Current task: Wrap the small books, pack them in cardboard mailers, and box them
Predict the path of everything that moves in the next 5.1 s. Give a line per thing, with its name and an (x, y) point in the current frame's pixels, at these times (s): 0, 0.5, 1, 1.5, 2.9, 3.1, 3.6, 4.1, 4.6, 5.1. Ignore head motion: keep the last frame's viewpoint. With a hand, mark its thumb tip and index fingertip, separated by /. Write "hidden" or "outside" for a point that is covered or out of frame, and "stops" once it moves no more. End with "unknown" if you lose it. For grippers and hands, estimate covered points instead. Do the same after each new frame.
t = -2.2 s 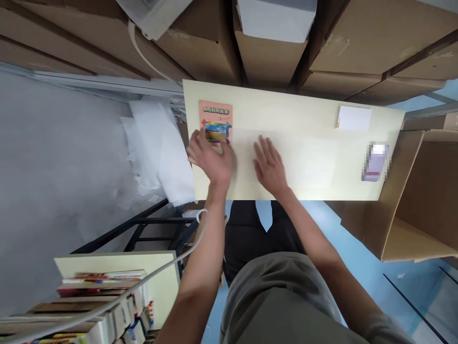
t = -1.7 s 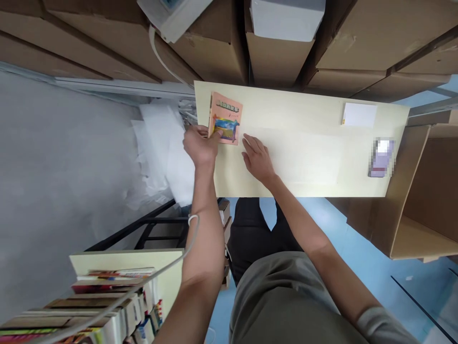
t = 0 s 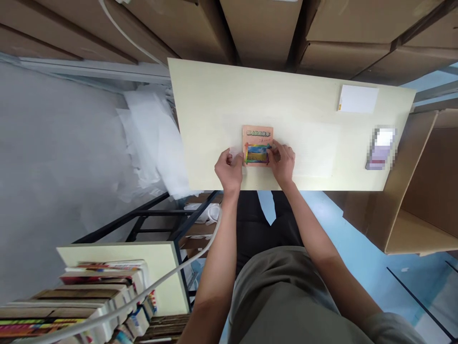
small orange book: (257, 146) (263, 145) (259, 147) (261, 146) (289, 148) (289, 148) (301, 149) (316, 154) (304, 153) (209, 113)
translucent foam wrapping sheet: (279, 143) (289, 144) (291, 146) (292, 146) (305, 149) (304, 150) (313, 150) (318, 154) (305, 153) (207, 112)
left hand: (240, 154)/(234, 150) (253, 155)/(254, 145) (252, 159)/(245, 146) (254, 159)/(247, 148) (294, 170)/(296, 153) (277, 155)/(273, 147) (298, 160)/(299, 146) (313, 164)/(309, 150) (310, 158)/(304, 155) (209, 121)/(202, 112)
right hand: (269, 149)/(270, 141) (271, 147)/(271, 136) (257, 144)/(255, 131) (263, 143)/(258, 130) (304, 153)/(300, 148) (304, 155)/(299, 154) (306, 155)/(302, 153) (326, 159)/(322, 156) (314, 157)/(312, 152) (230, 120)/(228, 121)

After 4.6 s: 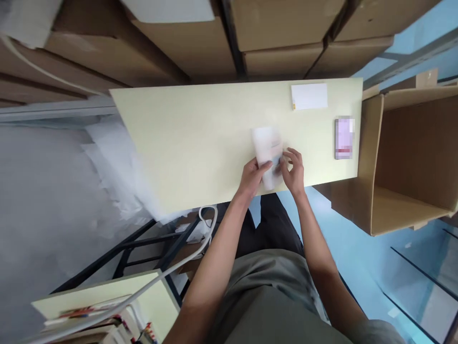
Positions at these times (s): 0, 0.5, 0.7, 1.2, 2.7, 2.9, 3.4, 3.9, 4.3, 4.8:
small orange book: (270, 157) (158, 136) (153, 125) (152, 128) (156, 131) stops
translucent foam wrapping sheet: (270, 157) (159, 136) (154, 125) (153, 128) stops
left hand: (273, 161)/(271, 158) (166, 143)/(158, 135) (156, 138)/(144, 126) (155, 137)/(152, 116) outside outside outside outside outside outside
right hand: (281, 158)/(279, 153) (186, 138)/(186, 139) (181, 132)/(179, 133) (183, 131)/(183, 129) outside outside outside outside unknown

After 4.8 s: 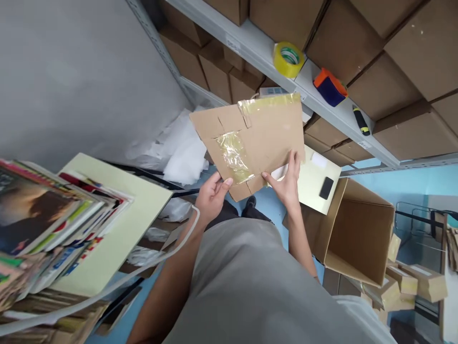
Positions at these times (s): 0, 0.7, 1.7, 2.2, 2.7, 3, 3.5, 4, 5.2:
small cardboard mailer box: (254, 140) (287, 149) (288, 161) (292, 163) (292, 164) (292, 161) (288, 162) (286, 165) (292, 157)
left hand: (232, 178)/(234, 171) (258, 149)/(260, 149) (274, 157)/(276, 150) (277, 157)/(280, 149) (283, 163)/(284, 162) (284, 164)/(283, 149) (280, 156)/(279, 153) (277, 155)/(276, 154) (305, 124)/(307, 123)
right hand: (264, 171)/(293, 148) (305, 168)/(307, 168) (306, 169)/(304, 173) (309, 166)/(309, 167) (310, 160)/(306, 164) (306, 166)/(303, 167) (297, 169)/(298, 170) (298, 172)/(298, 171) (320, 125)/(320, 121)

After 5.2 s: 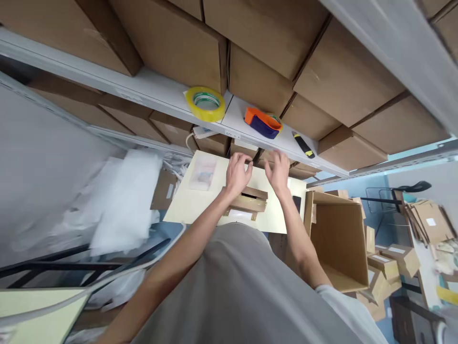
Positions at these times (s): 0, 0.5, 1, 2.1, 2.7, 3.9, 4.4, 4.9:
orange and blue tape dispenser: (263, 122) (261, 121) (256, 185) (255, 210) (253, 213) (252, 220) (261, 195) (255, 198)
left hand: (249, 164)/(252, 162) (245, 151)/(248, 151) (248, 200)/(245, 195) (253, 199)/(248, 198) (252, 203)/(245, 204) (234, 201)/(229, 203) (225, 189)/(223, 192) (226, 193)/(224, 197)
right hand: (266, 161)/(266, 156) (263, 129)/(267, 123) (252, 196)/(253, 190) (253, 221)/(255, 216) (252, 225)/(255, 222) (252, 223)/(259, 230) (257, 198)/(269, 203) (250, 200)/(263, 205)

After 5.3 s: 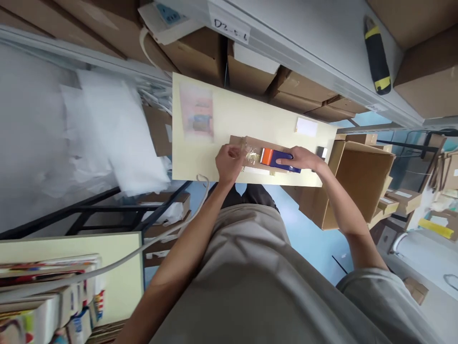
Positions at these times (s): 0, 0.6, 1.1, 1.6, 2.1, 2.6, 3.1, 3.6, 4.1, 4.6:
small cardboard mailer box: (258, 155) (258, 155) (258, 155) (258, 155) (258, 155) (263, 156) (266, 157) (267, 159) (256, 153) (254, 156)
orange and blue tape dispenser: (279, 160) (316, 171) (304, 167) (303, 159) (304, 162) (305, 166) stops
left hand: (243, 147)/(237, 149) (245, 151)/(241, 150) (245, 150)/(242, 151) (243, 149)/(240, 149) (243, 148)/(237, 146) (254, 149)/(246, 149) (254, 150)/(252, 152) (248, 153)/(249, 153) (229, 166)/(231, 161) (230, 140)/(235, 142)
right hand: (272, 164)/(286, 165) (304, 175)/(315, 178) (297, 170)/(303, 165) (296, 163)/(299, 160) (300, 166)/(299, 161) (284, 161)/(284, 157) (288, 158)/(283, 159) (289, 161)/(286, 161) (275, 178)/(271, 175) (281, 159)/(277, 155)

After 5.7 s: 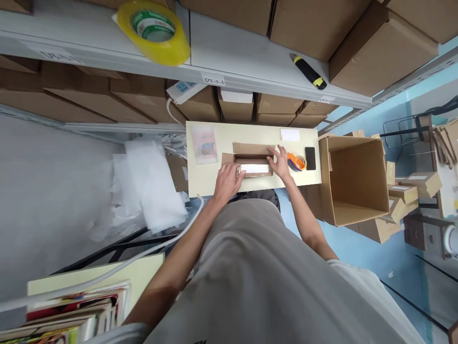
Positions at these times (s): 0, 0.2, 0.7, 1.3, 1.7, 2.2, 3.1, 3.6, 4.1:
small orange book: (205, 145) (205, 145) (205, 145) (205, 145) (205, 145) (205, 145) (255, 154) (251, 153) (247, 162)
translucent foam wrapping sheet: (205, 144) (205, 144) (205, 144) (205, 144) (205, 144) (205, 144) (255, 154) (251, 153) (247, 162)
small cardboard mailer box: (253, 161) (253, 161) (252, 168) (253, 155) (247, 142) stops
left hand: (243, 170)/(242, 164) (246, 173)/(242, 158) (245, 186)/(247, 182) (243, 170)/(247, 171) (209, 150)/(201, 145) (204, 153)/(196, 152) (252, 165)/(240, 163) (246, 149)/(244, 138) (237, 160)/(242, 157)
right hand: (267, 157)/(268, 149) (268, 156)/(268, 148) (268, 156)/(265, 152) (270, 148)/(267, 148) (271, 152)/(270, 147) (266, 163)/(265, 157) (260, 155)/(258, 156) (266, 154)/(256, 151) (256, 159)/(251, 160)

